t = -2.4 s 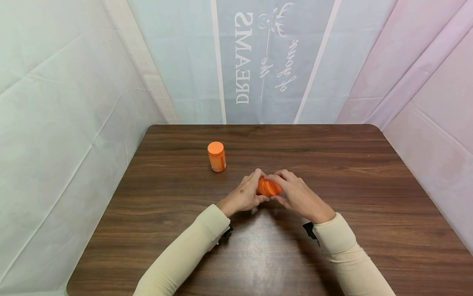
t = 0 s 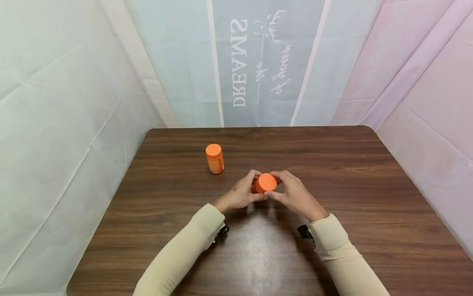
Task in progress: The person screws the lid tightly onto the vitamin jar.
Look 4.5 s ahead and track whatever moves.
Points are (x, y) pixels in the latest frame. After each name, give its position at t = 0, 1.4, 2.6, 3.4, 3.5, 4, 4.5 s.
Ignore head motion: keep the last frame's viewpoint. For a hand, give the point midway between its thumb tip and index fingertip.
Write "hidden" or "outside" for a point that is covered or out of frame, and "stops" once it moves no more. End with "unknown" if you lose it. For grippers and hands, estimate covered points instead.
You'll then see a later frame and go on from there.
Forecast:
orange vitamin jar: (261, 187) (274, 183) (287, 174) (290, 167) (290, 166) stops
orange jar lid: (268, 183) (276, 173) (288, 162) (293, 155) stops
left hand: (269, 188) (275, 182) (286, 173) (287, 170) stops
right hand: (271, 186) (286, 176) (300, 169) (304, 166) stops

